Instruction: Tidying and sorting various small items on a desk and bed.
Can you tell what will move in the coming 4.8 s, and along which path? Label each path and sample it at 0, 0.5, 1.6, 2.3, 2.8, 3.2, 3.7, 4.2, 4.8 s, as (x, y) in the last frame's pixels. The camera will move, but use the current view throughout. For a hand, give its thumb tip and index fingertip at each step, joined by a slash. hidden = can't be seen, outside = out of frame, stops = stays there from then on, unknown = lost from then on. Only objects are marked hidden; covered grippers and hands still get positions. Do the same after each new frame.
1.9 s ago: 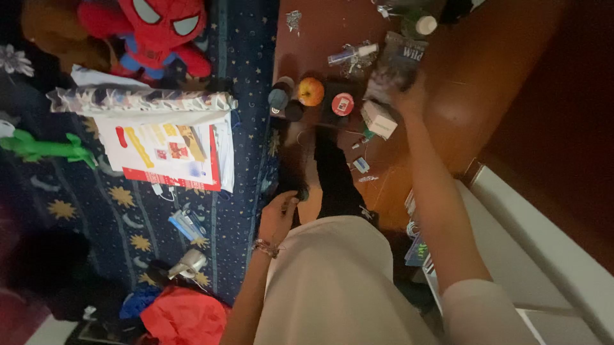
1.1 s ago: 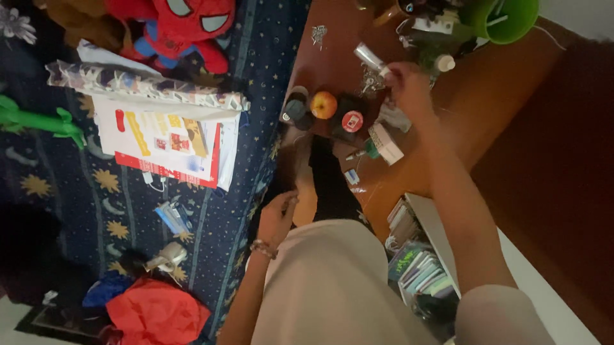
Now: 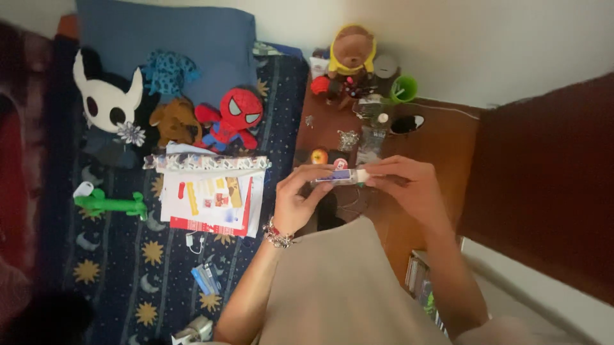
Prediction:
small clear tube with blue label and white cap: (341, 176) (410, 232) hidden hidden hidden hidden hidden hidden hidden
small greenish bottle with white cap: (382, 119) (382, 119) (382, 119) (382, 119) (382, 119) (384, 116) (381, 111) (329, 99) hidden
left hand: (330, 184)/(328, 172) (343, 218)/(344, 208) (306, 255)/(306, 249) (290, 243)/(293, 235) (304, 207)/(304, 197) (303, 201)/(304, 199) (307, 197)/(307, 196) (303, 205)/(302, 202) (310, 202)/(309, 200)
right hand: (370, 183)/(370, 169) (412, 249)/(413, 246) (357, 295)/(355, 292) (373, 238)/(380, 224) (385, 139)/(398, 126) (379, 122)/(389, 109) (379, 115)/(386, 106) (329, 102)/(333, 92) (423, 44)/(429, 38)

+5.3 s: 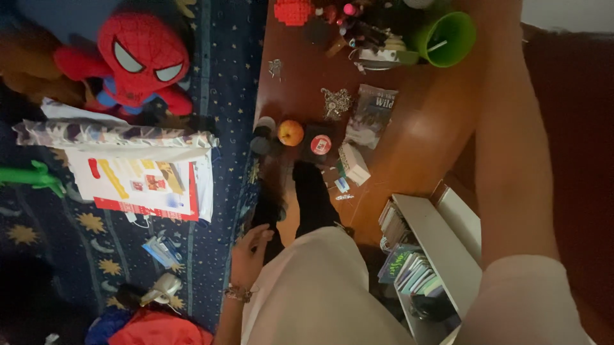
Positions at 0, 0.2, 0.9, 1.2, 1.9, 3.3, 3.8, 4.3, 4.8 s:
green plastic cup: (445, 39) (445, 39) (436, 46) (432, 35) (412, 34) stops
short white cable: (361, 63) (361, 63) (361, 63) (361, 63) (361, 63) (361, 63) (357, 70) (354, 75) (351, 81)
left hand: (265, 233)/(266, 226) (267, 232)/(268, 225) (268, 234)/(269, 225) (269, 235)/(269, 226) (270, 237)/(269, 230) (271, 252)/(270, 241) (268, 253)/(268, 242) (263, 257)/(263, 249) (261, 260)/(260, 250)

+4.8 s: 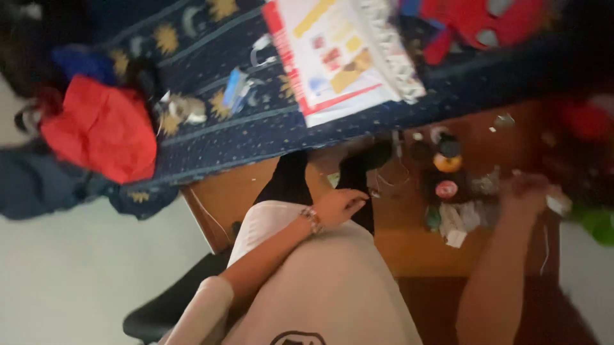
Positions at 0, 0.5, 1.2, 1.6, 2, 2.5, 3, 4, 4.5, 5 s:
short white cable: (526, 182) (548, 188) (189, 149) (59, 166) (41, 191) (212, 130) (268, 113) (212, 23) (3, 77) outside
white USB charging cable: hidden (159, 113) (159, 113) (159, 113) (159, 113) (159, 113) (165, 106) (116, 92) outside outside
left hand: (361, 204)/(365, 197) (342, 194)/(346, 187) (192, 165)/(210, 161) (15, 173)/(26, 169) outside (140, 118)/(145, 118) (174, 107)/(170, 110) (80, 104)/(88, 102) outside outside
right hand: (547, 170)/(542, 170) (561, 183)/(557, 194) (212, 180)/(205, 168) (126, 175)/(108, 164) (106, 180)/(102, 173) (212, 149)/(213, 143) (268, 115)/(269, 119) (214, 20)/(215, 10) outside outside

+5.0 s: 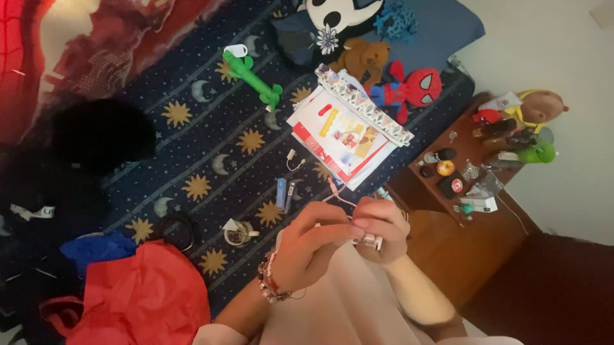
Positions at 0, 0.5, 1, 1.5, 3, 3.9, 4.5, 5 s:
short white cable: (345, 200) (373, 235) (368, 215) (352, 187) (307, 162) (296, 161) stops
white USB charging cable: (367, 240) (377, 242) (371, 219) (350, 187) (299, 159) (290, 137) stops
left hand: (344, 235)/(356, 229) (369, 240)/(378, 230) (377, 231)/(384, 206) (356, 189)/(357, 174) (299, 142)/(294, 138) (283, 147)/(277, 141) (359, 213)/(355, 210) (416, 210)/(412, 208)
right hand: (347, 224)/(362, 219) (365, 223)/(373, 214) (370, 219)/(364, 199) (353, 186)/(358, 161) (306, 169)/(312, 166) (348, 226)/(350, 220) (436, 222)/(440, 221) (462, 171)/(469, 166)

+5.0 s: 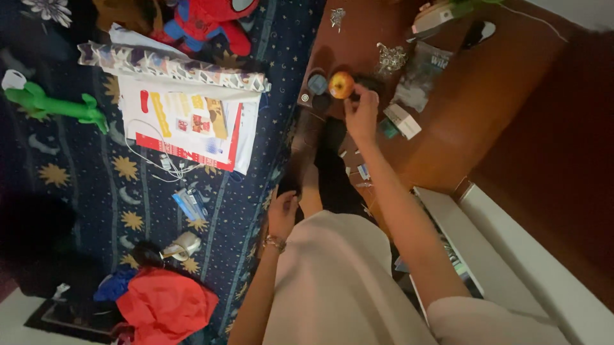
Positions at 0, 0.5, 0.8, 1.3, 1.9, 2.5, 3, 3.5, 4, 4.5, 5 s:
thin silver chain: (338, 18) (338, 18) (340, 28) (379, 48) (363, 65) (361, 57) (385, 93) (404, 181) (345, 216) hidden hidden
left hand: (295, 197)/(293, 192) (292, 206)/(291, 201) (295, 209)/(294, 205) (295, 203)/(295, 200) (294, 206)/(295, 203) (296, 205)/(298, 202) (317, 175)/(314, 163) (335, 214)/(339, 208) (328, 280)/(325, 269) (338, 225)/(338, 225) (337, 231)/(340, 218)
right hand: (348, 99)/(356, 86) (335, 30)/(333, 4) (343, 31)/(343, 25) (378, 58)/(382, 52) (364, 62)/(362, 62) (365, 55)/(368, 54) (393, 89)/(398, 80) (495, 145)/(502, 140) (380, 181)/(373, 171) (339, 186)/(306, 197) (338, 169)/(326, 173)

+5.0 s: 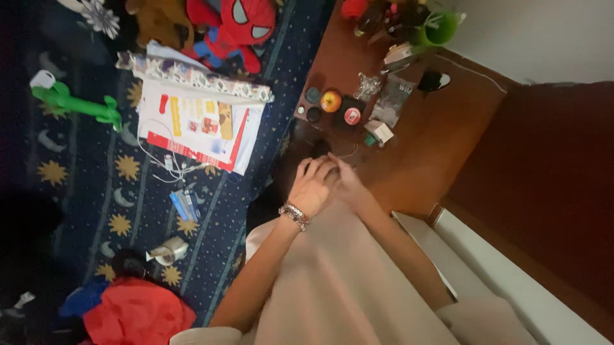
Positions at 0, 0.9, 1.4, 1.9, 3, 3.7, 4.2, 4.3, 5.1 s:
left hand: (334, 184)/(337, 174) (306, 193)/(305, 190) (309, 180)/(310, 179) (305, 188)/(306, 185) (308, 193)/(309, 190) (310, 188)/(309, 185) (319, 188)/(319, 185) (316, 192)/(315, 188) (316, 199)/(315, 196)
right hand: (332, 155)/(323, 158) (367, 105)/(367, 106) (395, 97)/(419, 85) (395, 102)/(416, 96) (417, 87)/(423, 74) (436, 84)/(431, 84) (398, 185)/(393, 183) (392, 191)/(387, 187) (412, 93)/(426, 83)

